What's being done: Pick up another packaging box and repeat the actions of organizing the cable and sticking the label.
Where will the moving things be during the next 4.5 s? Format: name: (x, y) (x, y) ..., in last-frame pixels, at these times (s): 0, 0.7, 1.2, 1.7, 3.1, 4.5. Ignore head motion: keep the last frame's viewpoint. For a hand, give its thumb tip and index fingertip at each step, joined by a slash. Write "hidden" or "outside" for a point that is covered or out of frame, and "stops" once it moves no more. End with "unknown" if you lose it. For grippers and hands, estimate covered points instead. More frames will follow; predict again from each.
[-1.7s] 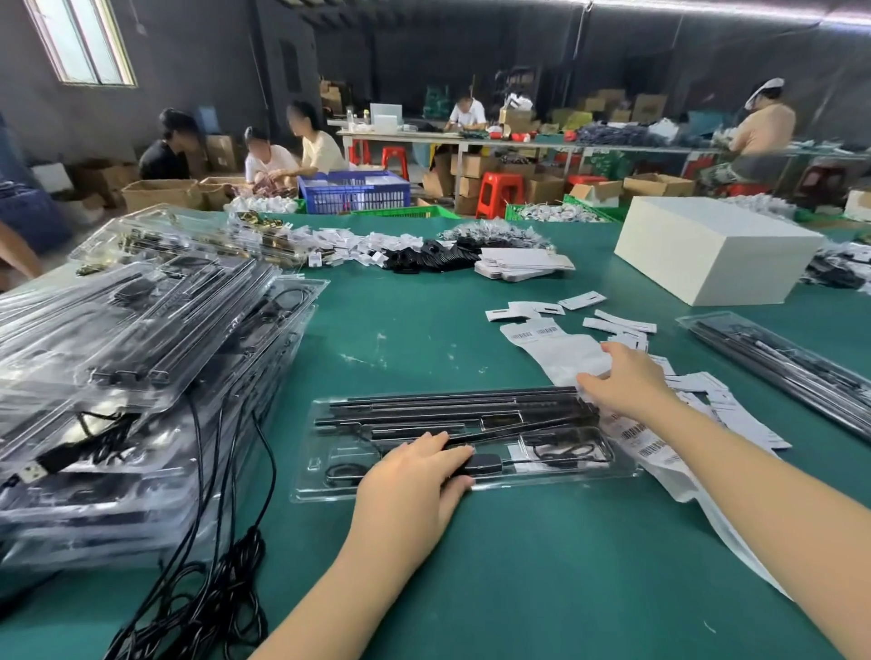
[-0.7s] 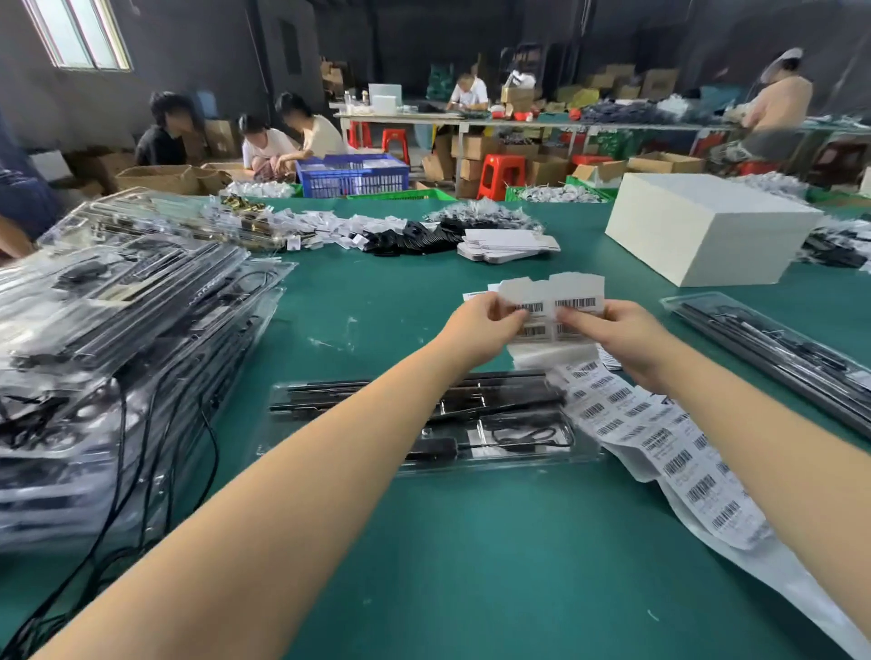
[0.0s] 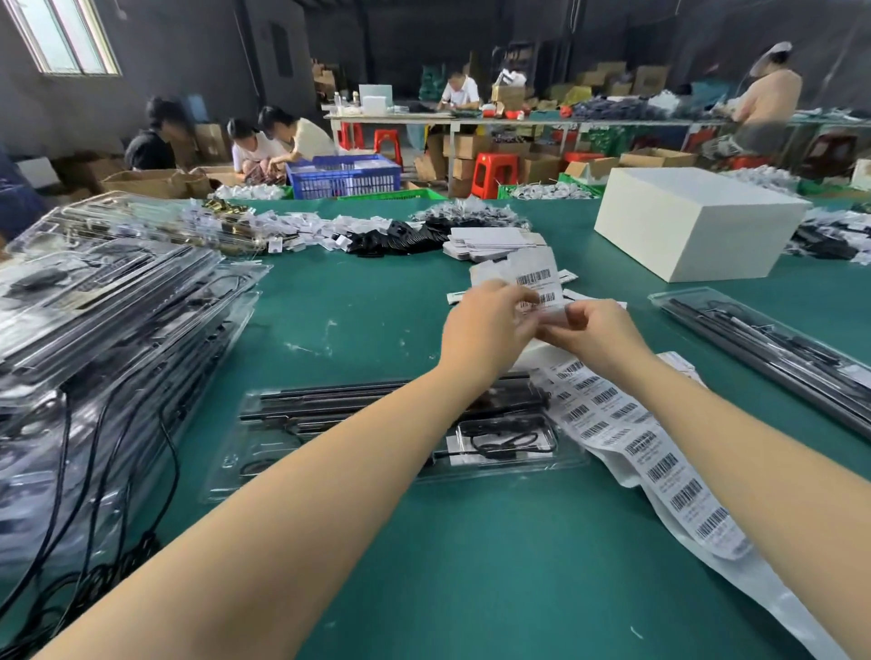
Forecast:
long strip of barcode labels: (615, 422) (613, 426) (569, 450) stops
single barcode sticker: hidden (463, 278) (403, 306) (384, 345) (297, 443) (293, 444)
left hand: (535, 306)/(532, 292) (451, 274)/(453, 278) (390, 309)/(390, 308) (370, 464)/(329, 398) (268, 437)/(264, 458) (329, 463)/(329, 423)
right hand: (531, 328)/(533, 329) (546, 331)/(555, 320) (408, 284)/(410, 311) (408, 341)/(408, 355) (315, 422)/(322, 446) (533, 406)/(557, 416)

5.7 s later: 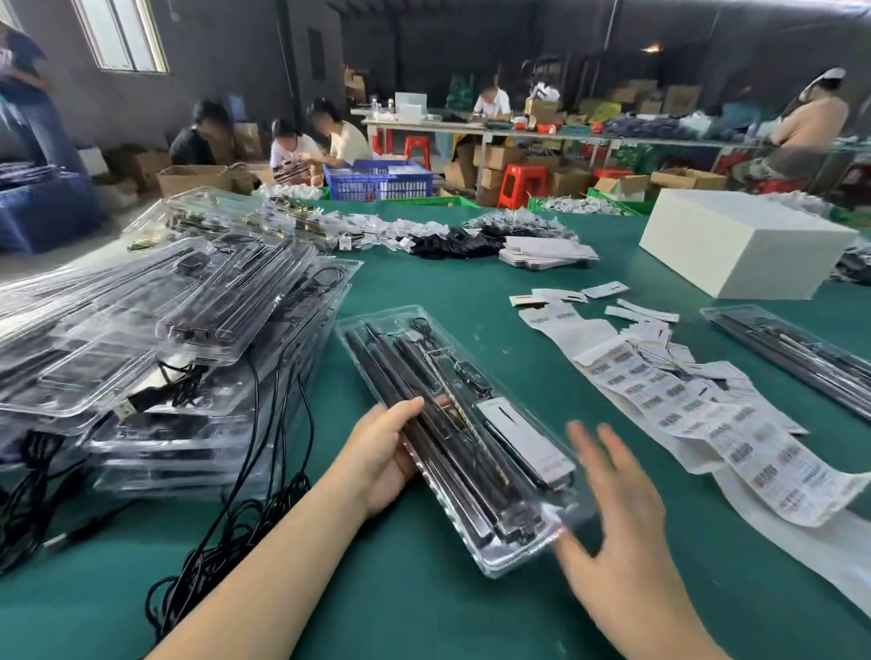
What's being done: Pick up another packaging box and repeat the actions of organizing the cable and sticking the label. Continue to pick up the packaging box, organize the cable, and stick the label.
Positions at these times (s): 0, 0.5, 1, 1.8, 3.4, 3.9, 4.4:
clear blister pack with black rods: (449, 422) (513, 369) (854, 345) outside stops
clear blister pack with black rods: (234, 294) (234, 294) (234, 294) (234, 294) (194, 274) (237, 224) (448, 61)
bundled black USB cable: (174, 388) (174, 388) (174, 388) (174, 388) (177, 384) (192, 338) (460, 282)
left hand: (423, 404)/(439, 404) (410, 378)/(435, 381) (426, 390)/(440, 382) (497, 378)/(502, 329) (209, 263)/(132, 231) (220, 183)/(193, 228) (404, 46)/(429, 93)
right hand: (554, 506)/(565, 417) (619, 386)/(608, 386) outside (663, 357)/(696, 304) (513, 424)/(509, 413) (514, 424)/(509, 413) (522, 400)/(516, 388)

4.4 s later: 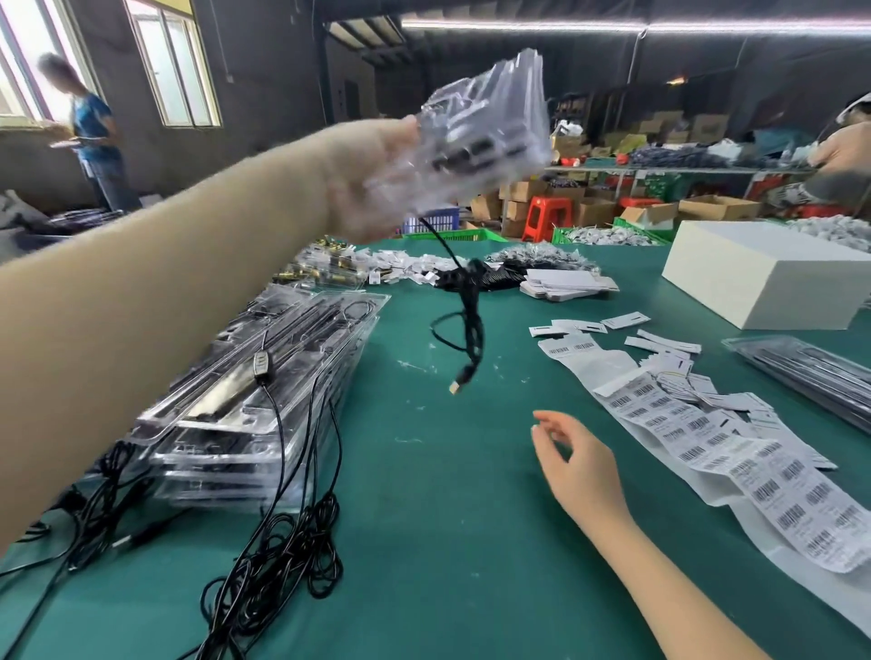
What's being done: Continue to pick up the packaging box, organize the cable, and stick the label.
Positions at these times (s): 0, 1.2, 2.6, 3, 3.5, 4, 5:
clear blister pack with black rods: (456, 143) (513, 280) (449, 395) (441, 403) stops
bundled black USB cable: (470, 320) (510, 405) (596, 382) (562, 346) (500, 398) (504, 404) (535, 410)
left hand: (422, 126)/(444, 161) (505, 334)/(501, 352) (443, 416)/(435, 423) (533, 372)/(520, 301) (512, 379)/(508, 385) (541, 391)/(521, 398) (556, 406)/(565, 405)
right hand: (536, 428)/(530, 416) (563, 354)/(580, 323) (616, 395)/(605, 406) (593, 345)/(590, 370) (573, 409)/(557, 405) (523, 441)/(521, 436) (566, 418)/(578, 408)

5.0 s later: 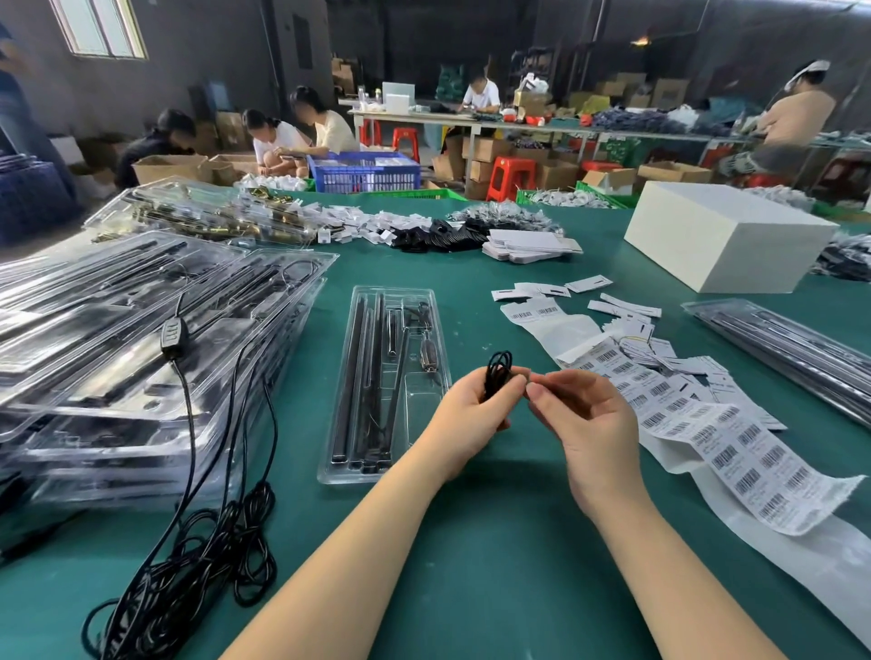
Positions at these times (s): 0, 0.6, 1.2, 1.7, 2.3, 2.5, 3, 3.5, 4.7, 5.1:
bundled black USB cable: (498, 381) (477, 379) (480, 382) (503, 395) (508, 376) (514, 372) (543, 381) (436, 347) (470, 366) (495, 371)
left hand: (521, 376)/(531, 374) (495, 358)/(505, 360) (496, 359)/(505, 373) (519, 370)/(519, 395) (515, 352)/(519, 384) (522, 347)/(524, 379) (544, 386)/(530, 418) (436, 319)/(448, 336) (458, 379)/(450, 387) (463, 400)/(471, 350)
right hand: (531, 389)/(544, 379) (498, 405)/(506, 376) (564, 371)/(555, 364) (527, 372)/(529, 371) (519, 371)/(512, 362) (521, 372)/(510, 361) (548, 365)/(540, 385) (457, 418)/(453, 389) (482, 379)/(470, 395) (482, 375)/(505, 413)

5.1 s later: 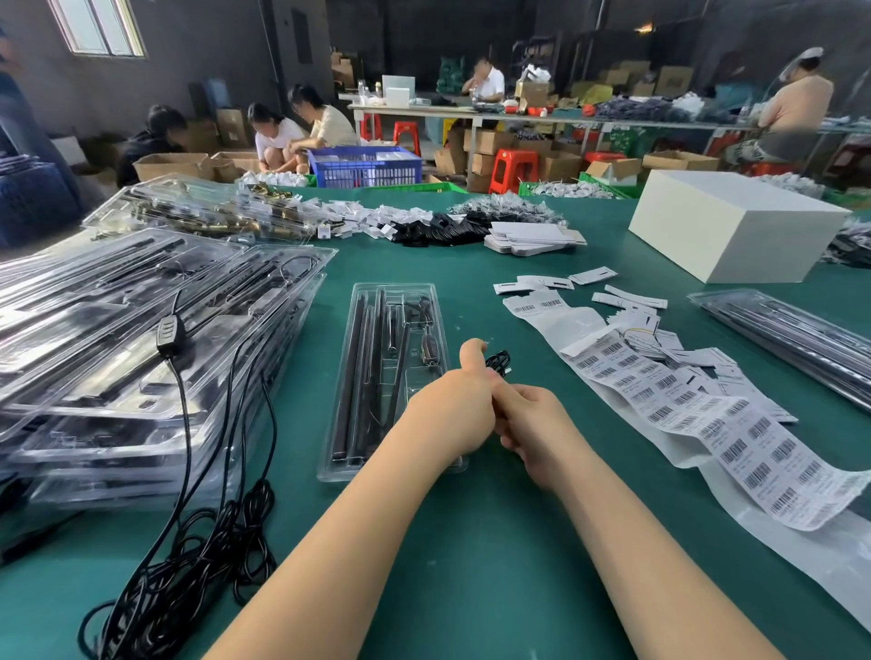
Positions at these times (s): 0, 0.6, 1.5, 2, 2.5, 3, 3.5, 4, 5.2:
clear blister pack with black rods: (392, 370) (408, 369) (446, 371) stops
bundled black USB cable: (497, 365) (496, 392) (531, 400) (501, 404) (484, 425) (473, 405) (474, 406) (473, 407) (466, 396)
left hand: (465, 395)/(472, 344) (490, 455)/(445, 364) (473, 442)/(460, 450) (458, 431)/(453, 435) (450, 420)/(449, 430) (454, 424)/(453, 432) (458, 427)/(453, 435) (461, 429)/(457, 434) (492, 454)/(474, 415)
right hand: (484, 370)/(507, 408) (490, 372)/(476, 395) (527, 381)/(513, 408) (494, 388)/(495, 423) (478, 388)/(497, 419) (466, 392)/(496, 399) (464, 391)/(486, 381) (466, 428)/(480, 379) (485, 459)/(486, 396)

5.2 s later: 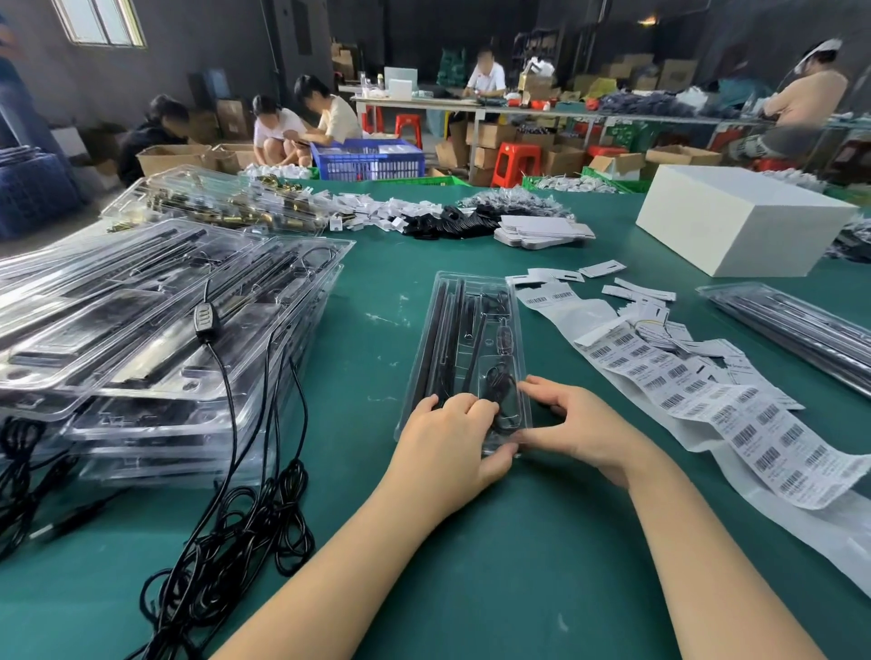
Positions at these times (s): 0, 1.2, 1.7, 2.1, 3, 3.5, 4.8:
small white card packet: hidden hidden (759, 369) (717, 317) (539, 348) (532, 394) (507, 382)
left hand: (514, 437)/(495, 401) (511, 432)/(494, 407) (497, 423)/(483, 399) (500, 424)/(483, 397) (507, 427)/(480, 402) (506, 427)/(479, 403) (489, 404)/(469, 403)
right hand: (506, 442)/(504, 384) (735, 365)/(748, 334) (745, 375)/(760, 361) (716, 282)/(723, 270) (558, 359)/(548, 354) (539, 422)/(519, 410) (506, 369)/(503, 369)

